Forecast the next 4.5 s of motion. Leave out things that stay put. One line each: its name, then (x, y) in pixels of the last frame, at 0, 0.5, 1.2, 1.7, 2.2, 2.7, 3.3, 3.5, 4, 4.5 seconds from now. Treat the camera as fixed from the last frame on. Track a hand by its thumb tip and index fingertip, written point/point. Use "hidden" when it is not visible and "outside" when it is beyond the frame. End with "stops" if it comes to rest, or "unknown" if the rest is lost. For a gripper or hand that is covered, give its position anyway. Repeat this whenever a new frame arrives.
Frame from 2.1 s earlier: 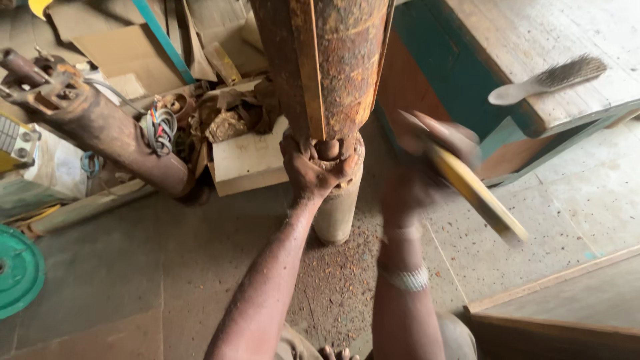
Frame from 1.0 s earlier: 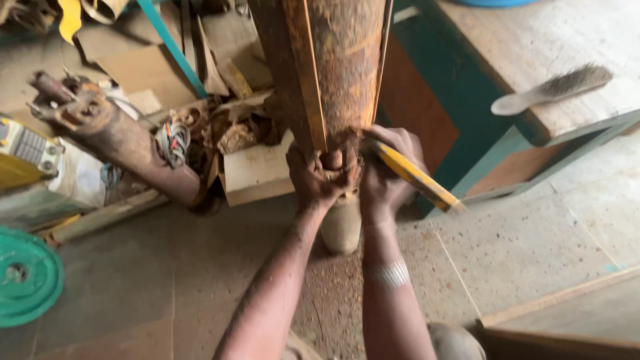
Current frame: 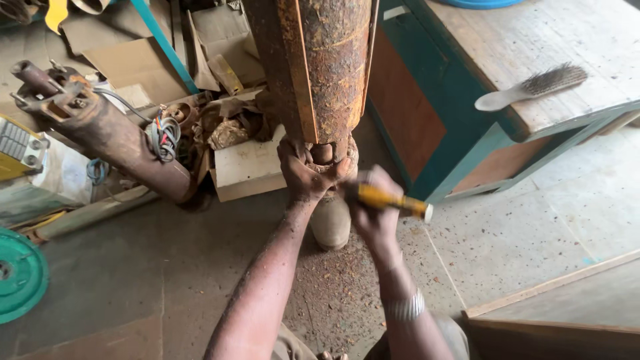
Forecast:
yellow metal chisel: (390, 200) outside (323, 339) (396, 219) (458, 192) (417, 155) (455, 160) (429, 144) (414, 145) (435, 144)
long rusty submersible pump: (320, 108) (324, 104) (325, 119) (332, 118) (325, 112) stops
left hand: (346, 161)/(305, 139) (345, 162)/(317, 134) (362, 159)/(325, 127) (357, 161)/(326, 128) (348, 162)/(305, 127) (346, 160)/(303, 127) (346, 163)/(308, 134) stops
right hand: (345, 186)/(345, 186) outside (326, 359)/(265, 337) (398, 206)/(392, 203) (447, 195)/(457, 183) (414, 156)/(436, 145) (428, 150)/(449, 146) (428, 146)/(444, 143) (416, 142)/(433, 139) (428, 140)/(439, 136)

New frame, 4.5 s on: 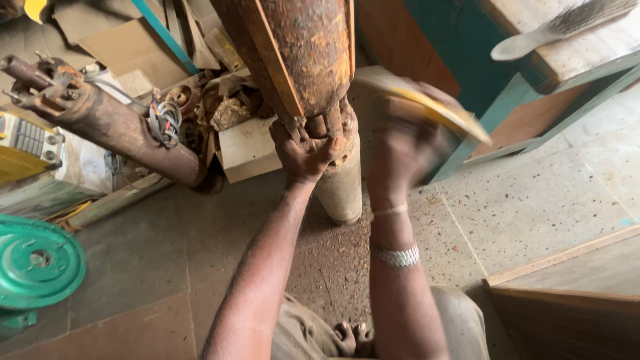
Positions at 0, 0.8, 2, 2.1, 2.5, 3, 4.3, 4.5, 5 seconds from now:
yellow metal chisel: (425, 105) (439, 132) (360, 138) (380, 134) (397, 155) (373, 173) (420, 82) (409, 71) (442, 79)
left hand: (339, 139)/(292, 106) (340, 138)/(287, 106) (334, 126)/(313, 117) (335, 124)/(313, 125) (324, 131)/(308, 120) (329, 131)/(312, 119) (335, 140)/(294, 112) stops
right hand: (416, 101)/(430, 96) (390, 107)/(408, 95) (378, 172)/(409, 142) (374, 161)/(406, 128) (375, 150)/(403, 153) (342, 164)/(370, 154) (395, 76)/(440, 67) (400, 76)/(435, 66) (415, 68)/(436, 56)

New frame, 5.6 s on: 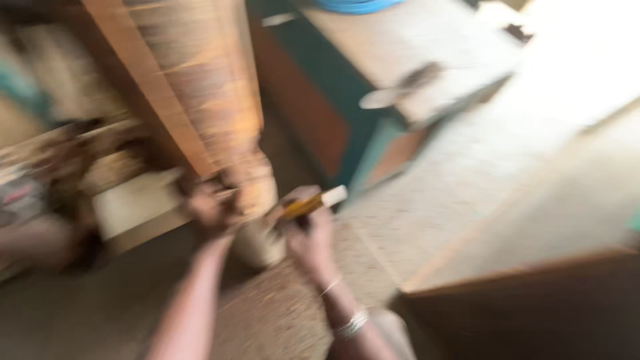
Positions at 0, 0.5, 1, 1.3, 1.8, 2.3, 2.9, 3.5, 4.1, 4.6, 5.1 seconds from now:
yellow metal chisel: (308, 205) (319, 186) (327, 126) (359, 122) (336, 123) (324, 121) (327, 129) (333, 134) (350, 135) (358, 128) (323, 113)
long rusty submersible pump: (215, 145) (214, 137) (222, 125) (224, 126) (226, 124) (220, 120) (222, 123) (219, 124) (220, 125) (231, 143) (224, 125)
left hand: (252, 169)/(212, 145) (261, 176)/(214, 149) (261, 171)/(211, 147) (264, 171)/(213, 151) (265, 171)/(207, 143) (261, 172)/(199, 140) (259, 171)/(206, 145) (259, 172)/(208, 146) (256, 169)/(210, 151) (264, 171)/(215, 143) (259, 168)/(208, 143)
right hand: (287, 206)/(292, 199) (317, 202)/(309, 191) (322, 127)/(320, 115) (353, 122)/(347, 107) (341, 119)/(337, 115) (335, 121)/(336, 119) (327, 127)/(326, 124) (325, 123)/(324, 117) (316, 122)/(319, 116) (331, 126)/(346, 117) (297, 106)/(314, 97)

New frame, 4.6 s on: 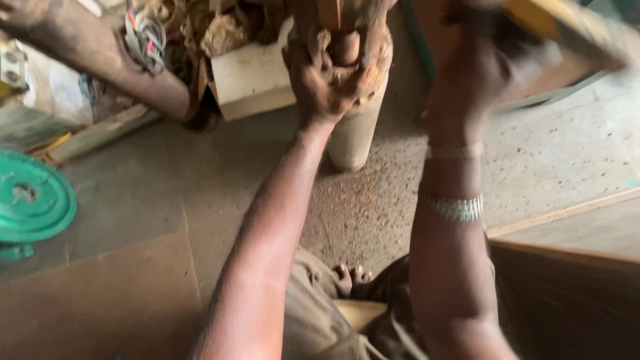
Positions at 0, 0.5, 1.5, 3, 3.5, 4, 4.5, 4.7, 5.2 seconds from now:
yellow metal chisel: (545, 20) outside (501, 25) (493, 14) (507, 1) (505, 4) outside outside outside
long rusty submersible pump: (345, 25) outside outside outside outside outside outside outside outside
left hand: (376, 70)/(327, 21) (370, 66)/(318, 21) (371, 70)/(315, 20) (367, 64)/(312, 23) (374, 69)/(313, 13) (373, 69)/(317, 22) (376, 70)/(325, 34) (379, 69)/(326, 29) (371, 80)/(320, 41)
right hand: (503, 10)/(528, 0) outside (416, 42)/(431, 35) (473, 5)/outside (507, 11)/outside outside outside outside outside

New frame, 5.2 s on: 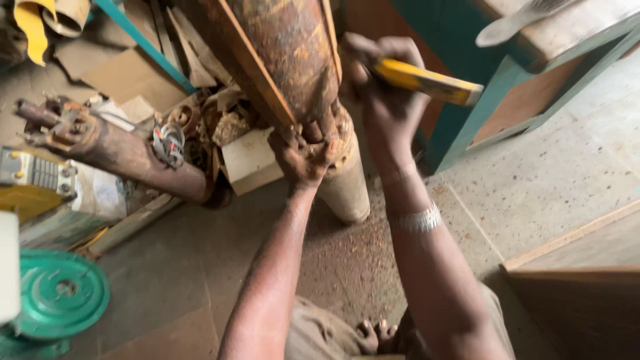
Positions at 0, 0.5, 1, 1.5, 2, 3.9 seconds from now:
yellow metal chisel: (412, 77) (400, 92) (405, 133) (392, 161) (358, 166) (416, 246)
long rusty submersible pump: (300, 93) (301, 91) (301, 95) (301, 98) (298, 87) (284, 87)
left hand: (337, 148)/(292, 126) (338, 146)/(293, 124) (335, 147)/(284, 120) (336, 146)/(286, 115) (335, 152)/(302, 124) outside
right hand: (374, 66)/(393, 60) (367, 82)/(374, 80) (355, 148)/(367, 145) (371, 169)/(375, 162) (375, 189)/(371, 163) (427, 239)/(395, 237)

